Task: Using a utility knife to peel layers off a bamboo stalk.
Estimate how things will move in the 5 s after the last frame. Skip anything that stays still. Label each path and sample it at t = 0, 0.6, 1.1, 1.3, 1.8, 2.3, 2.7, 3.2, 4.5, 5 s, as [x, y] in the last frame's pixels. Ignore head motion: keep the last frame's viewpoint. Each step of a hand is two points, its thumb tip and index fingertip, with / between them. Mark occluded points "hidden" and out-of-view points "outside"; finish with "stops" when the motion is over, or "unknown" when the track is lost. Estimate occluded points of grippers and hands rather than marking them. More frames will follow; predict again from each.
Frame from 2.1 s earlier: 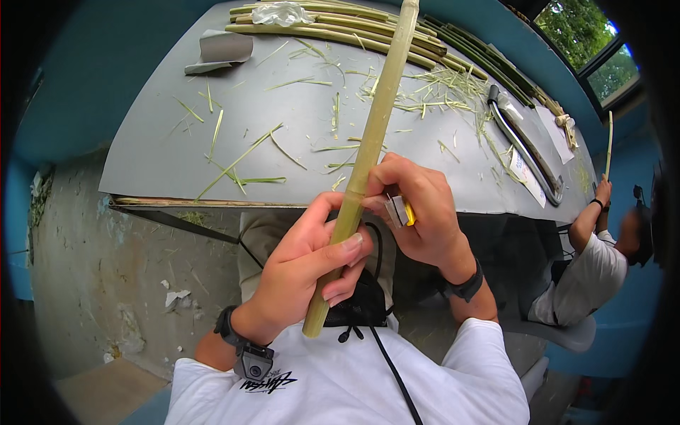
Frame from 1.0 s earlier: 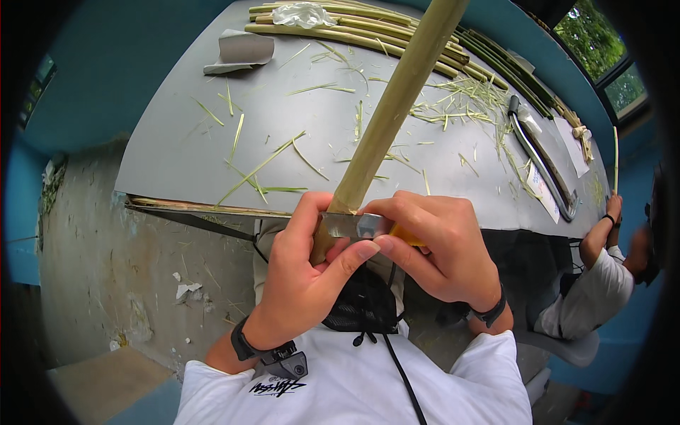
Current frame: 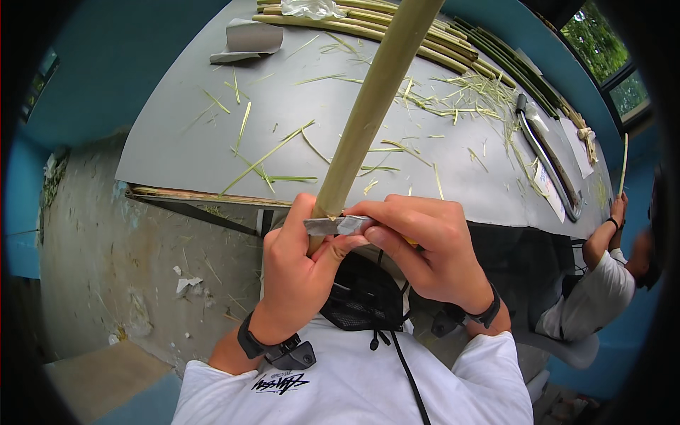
pale green bamboo stalk: [361, 130] [345, 120] [336, 122] [333, 122] [319, 126] [315, 130] [327, 122] [358, 129] [382, 136] [354, 141]
yellow utility knife: [376, 228] [371, 222] [358, 220] [350, 221] [343, 224] [347, 215] [363, 203] [383, 197] [453, 121] [474, 139]
left hand: [361, 233]/[334, 216] [350, 237]/[345, 218] [346, 231]/[330, 216] [341, 229]/[321, 217] [340, 232]/[316, 215] [336, 219]/[330, 230] [338, 213]/[330, 226] [330, 230]/[328, 242] [345, 247]/[345, 255] [341, 231]/[352, 228]
right hand: [369, 236]/[356, 216] [365, 224]/[351, 207] [354, 223]/[342, 208] [347, 226]/[335, 210] [336, 231]/[320, 203] [340, 221]/[329, 196] [353, 209]/[350, 194] [370, 211]/[374, 191] [413, 117]/[432, 129] [439, 136]/[465, 148]

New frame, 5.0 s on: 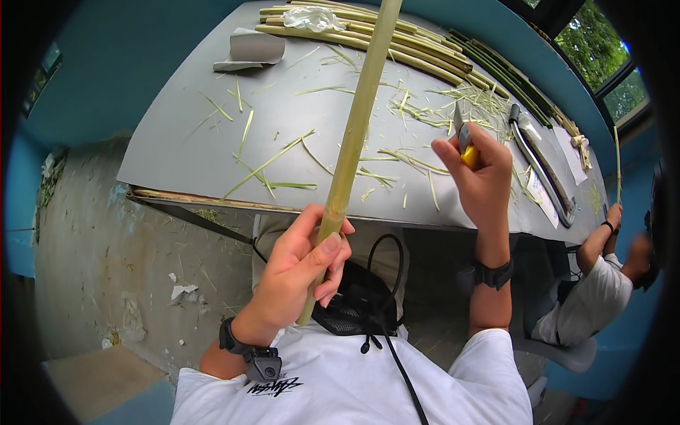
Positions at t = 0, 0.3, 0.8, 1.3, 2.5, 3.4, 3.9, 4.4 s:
pale green bamboo stalk: [352, 149] [335, 145] [356, 128] [344, 132] [371, 130] [361, 142] [373, 131] [376, 128]
yellow utility knife: [466, 147] [389, 215] [372, 231] [361, 232] [388, 216] [452, 171] [386, 220] [374, 226]
left hand: [339, 234]/[349, 232] [343, 229]/[358, 211] [356, 238]/[335, 211] [351, 239]/[320, 215] [323, 245]/[329, 238] [327, 253]/[339, 233] [350, 226]/[361, 196] [358, 234]/[337, 217]
right hand: [432, 144]/[458, 155] [379, 229]/[386, 209] [364, 235]/[367, 226] [355, 234]/[351, 224] [369, 231]/[384, 216] [439, 179]/[444, 181] [379, 223]/[384, 222] [365, 231]/[371, 226]

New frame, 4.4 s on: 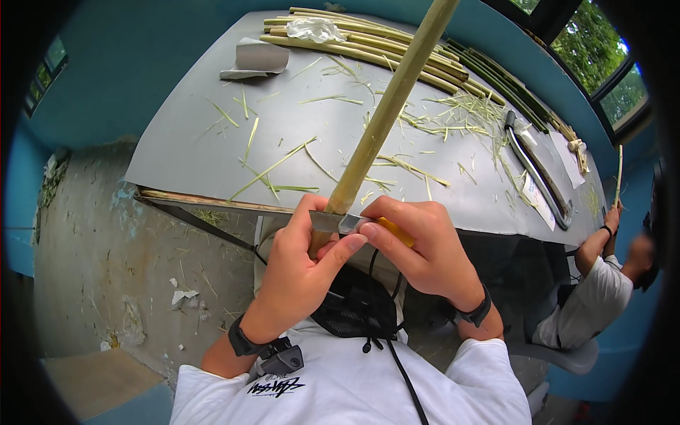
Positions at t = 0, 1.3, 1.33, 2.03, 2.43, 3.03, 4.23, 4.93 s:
pale green bamboo stalk: [376, 134] [338, 140] [342, 140] [360, 139] [359, 139] [367, 136] [354, 130] [351, 130]
yellow utility knife: [374, 226] [395, 209] [389, 214] [372, 224] [362, 229] [419, 156] [363, 220] [372, 198]
left hand: [358, 234]/[339, 218] [336, 233]/[331, 225] [339, 235]/[334, 226] [351, 237]/[334, 227] [353, 235]/[328, 224] [341, 224]/[330, 240] [352, 226]/[331, 218] [339, 216]/[326, 224]
right hand: [365, 230]/[371, 226] [394, 209]/[389, 211] [386, 212]/[383, 213] unknown

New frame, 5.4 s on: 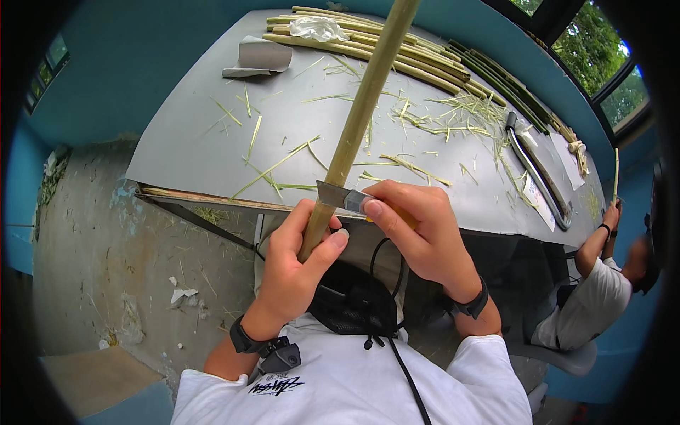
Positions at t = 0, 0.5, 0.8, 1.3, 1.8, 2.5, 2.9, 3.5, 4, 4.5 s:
pale green bamboo stalk: [355, 130] [400, 153] [346, 155] [377, 161] [391, 160] [403, 159] [401, 157] [384, 150] [385, 152] [390, 151]
yellow utility knife: [374, 206] [502, 138] [424, 182] [375, 253] [355, 261] [357, 259] [353, 249] [354, 256] [352, 256] [407, 213]
left hand: [342, 234]/[333, 227] [346, 264]/[331, 257] [331, 238]/[339, 229] [340, 257]/[351, 239] [345, 267]/[332, 245] [347, 263]/[332, 239] [351, 252]/[329, 255] [348, 262]/[334, 246] [353, 261]/[327, 252] [353, 247]/[322, 257]
right hand: [368, 208]/[367, 206] [503, 119]/[476, 121] [423, 186]/[415, 185] [368, 253]/[368, 251] [353, 266]/[357, 269] [355, 263]/[359, 267] [355, 248]/[360, 257] [352, 258]/[353, 263] [352, 259]/[353, 264] [422, 200]/[407, 212]

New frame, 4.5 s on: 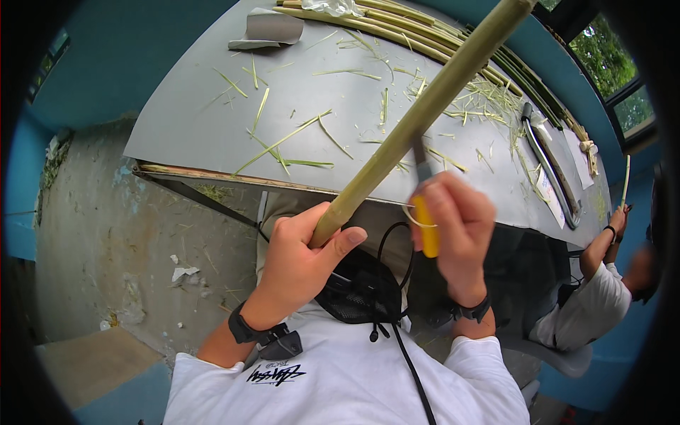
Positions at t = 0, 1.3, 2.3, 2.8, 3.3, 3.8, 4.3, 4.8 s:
pale green bamboo stalk: [410, 130] [416, 136] [424, 136] [398, 127] [424, 135] [436, 142] [367, 138] [430, 141]
yellow utility knife: [425, 197] [368, 238] [439, 189] [377, 224] [390, 231] [392, 236] [507, 187] [389, 237]
left hand: [366, 230]/[331, 239] [371, 246]/[333, 228] [372, 224]/[345, 229] [351, 221]/[341, 226] [358, 231]/[348, 222] [354, 238]/[346, 226] [316, 242]/[311, 243] [357, 244]/[357, 245]
right hand: [443, 184]/[425, 196] [370, 235]/[369, 249] [446, 174]/[426, 195] [377, 222]/[381, 232] [394, 229]/[394, 237] [395, 234]/[392, 239] [518, 167]/[490, 178] [395, 237]/[399, 246]

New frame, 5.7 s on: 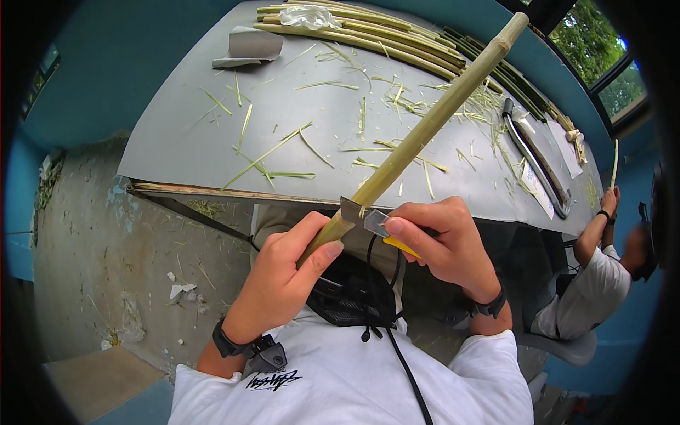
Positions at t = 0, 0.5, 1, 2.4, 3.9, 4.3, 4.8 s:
pale green bamboo stalk: [412, 145] [397, 159] [404, 152] [393, 133] [393, 127] [411, 138] [409, 141]
yellow utility knife: [386, 228] [514, 179] [405, 225] [390, 223] [372, 219] [373, 226] [510, 188]
left hand: [339, 245]/[333, 239] [318, 264]/[319, 266] [344, 243]/[357, 242] [370, 240]/[357, 220] [362, 227]/[321, 228] [346, 232]/[314, 238] [339, 248]/[329, 247]
right hand: [389, 225]/[388, 232] [526, 158]/[499, 167] [383, 247]/[401, 227] [387, 231]/[387, 225] [370, 221]/[362, 204] [376, 226]/[365, 211] [518, 174]/[496, 155]

